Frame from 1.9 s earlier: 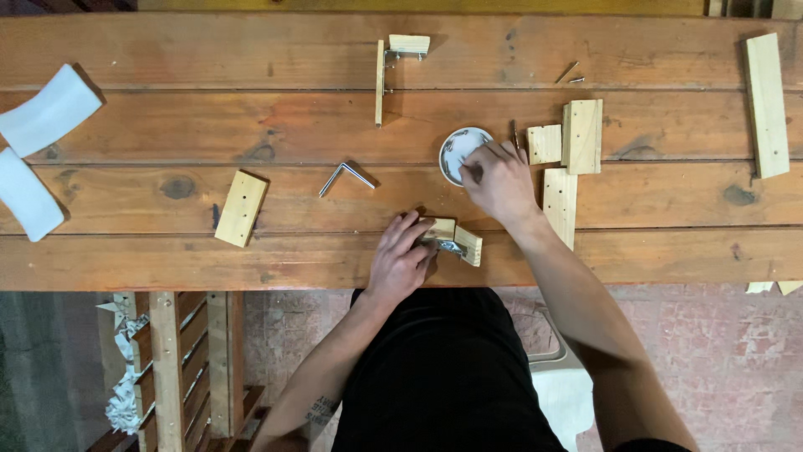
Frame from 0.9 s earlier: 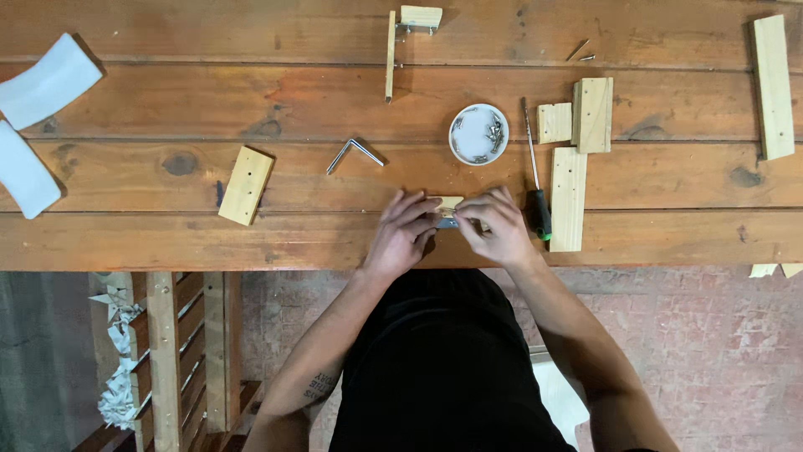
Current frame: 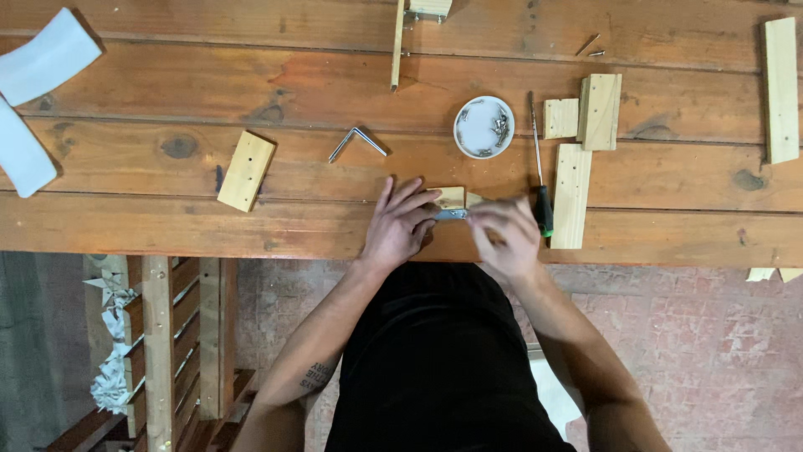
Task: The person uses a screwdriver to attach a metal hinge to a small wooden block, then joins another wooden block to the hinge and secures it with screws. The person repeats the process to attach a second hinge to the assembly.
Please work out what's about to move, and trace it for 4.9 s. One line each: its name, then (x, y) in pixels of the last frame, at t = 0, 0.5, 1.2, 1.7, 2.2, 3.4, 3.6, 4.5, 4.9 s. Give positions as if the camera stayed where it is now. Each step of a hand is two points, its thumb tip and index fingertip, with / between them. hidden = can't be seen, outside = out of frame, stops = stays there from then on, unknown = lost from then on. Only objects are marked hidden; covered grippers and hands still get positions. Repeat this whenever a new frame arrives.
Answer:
small metal screw: (467, 216) (433, 221) (432, 219) hidden hidden (430, 215) stops
right hand: (474, 213)/(467, 222) (437, 228)/(432, 232) (437, 225)/(430, 225) (433, 220)/(436, 216) (431, 224)/(437, 221) (435, 221)/(438, 215) (433, 220)/(438, 219) (434, 224)/(438, 222) (455, 248)/(467, 251)

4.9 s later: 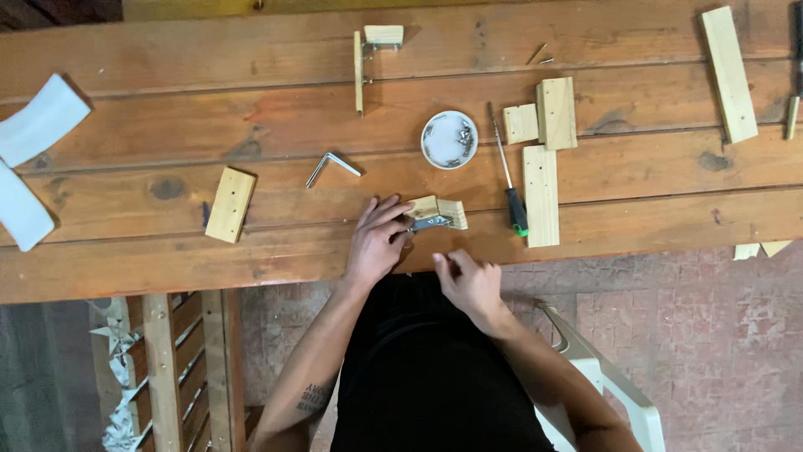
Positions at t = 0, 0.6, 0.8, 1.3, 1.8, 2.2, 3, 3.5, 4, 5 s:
screwdriver with black and green handle: (509, 187) (509, 192) (532, 192) (478, 241) (448, 244) (448, 247) (434, 244) (420, 254) stops
right hand: (435, 257)/(447, 259) (499, 214)/(522, 206) (526, 221)/(546, 212) (512, 268)/(526, 239) (447, 261)/(472, 239) (475, 265)/(472, 248) (455, 263)/(454, 249) (424, 280)/(432, 274) (442, 270)/(423, 266) (441, 278)/(433, 275)

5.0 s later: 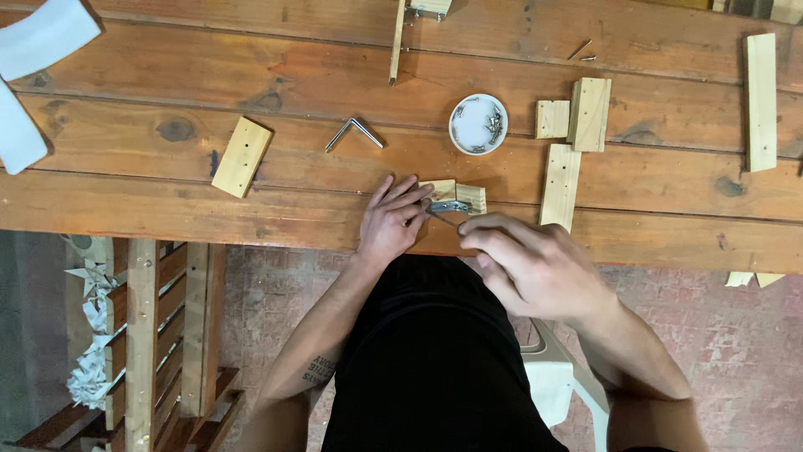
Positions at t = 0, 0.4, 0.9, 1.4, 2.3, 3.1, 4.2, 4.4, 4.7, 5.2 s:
right hand: (478, 257)/(468, 254) (461, 262)/(452, 250) (453, 251)/(441, 243) (470, 255)/(471, 235) (470, 253)/(457, 251) (478, 252)/(460, 244) (475, 256)/(474, 230) (471, 254)/(485, 230) (458, 243)/(445, 238) (468, 261)/(462, 238)

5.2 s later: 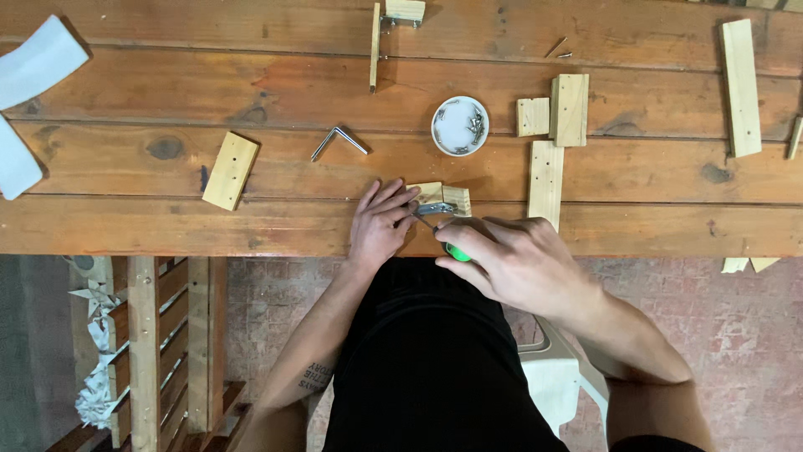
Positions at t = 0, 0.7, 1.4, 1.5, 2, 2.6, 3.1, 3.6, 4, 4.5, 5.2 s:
right hand: (450, 260)/(443, 238) (451, 264)/(449, 259) (446, 262)/(456, 243) (448, 260)/(458, 241) (452, 256)/(475, 234) (466, 245)/(458, 236) (477, 244)/(466, 234) (457, 249)/(454, 231) (458, 246)/(457, 225) (458, 245)/(459, 221) (449, 258)/(458, 232)

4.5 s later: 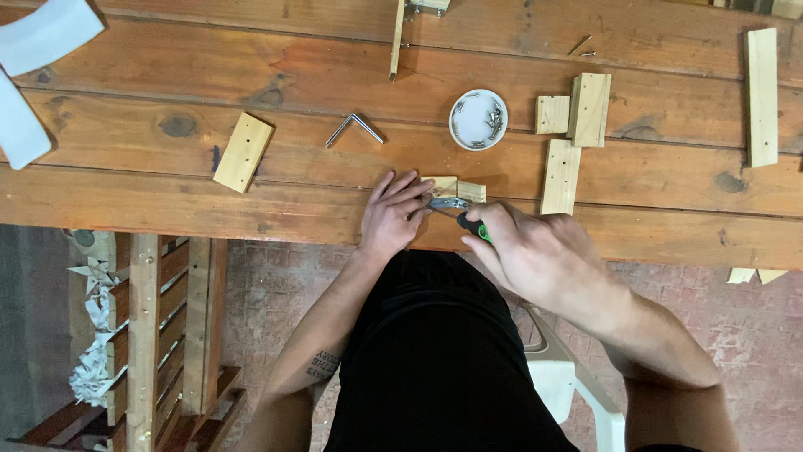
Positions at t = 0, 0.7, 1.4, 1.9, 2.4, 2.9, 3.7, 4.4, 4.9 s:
small wooden blocks joined by a metal hinge: (454, 195) (454, 194) (455, 194) (454, 194) (454, 194) (455, 195) (454, 194) (454, 191) (459, 168)
screwdriver with black and green handle: (463, 220) (472, 224) (471, 224) (479, 216) (482, 200) (473, 221) (544, 152) (548, 130) (548, 130)
left hand: (432, 210)/(432, 201) (431, 211)/(433, 199) (431, 210)/(433, 199) (433, 210)/(434, 198) (432, 211)/(433, 198) (430, 211)/(432, 199) (434, 207)/(432, 200) (437, 211)/(425, 164) (439, 200)/(432, 159)
right hand: (475, 238)/(477, 215) (465, 251)/(476, 225) (472, 244)/(480, 220) (487, 231)/(489, 204) (476, 250)/(472, 234) (467, 257)/(480, 238) (511, 209)/(509, 198) (471, 220)/(485, 167) (468, 189)/(482, 163)

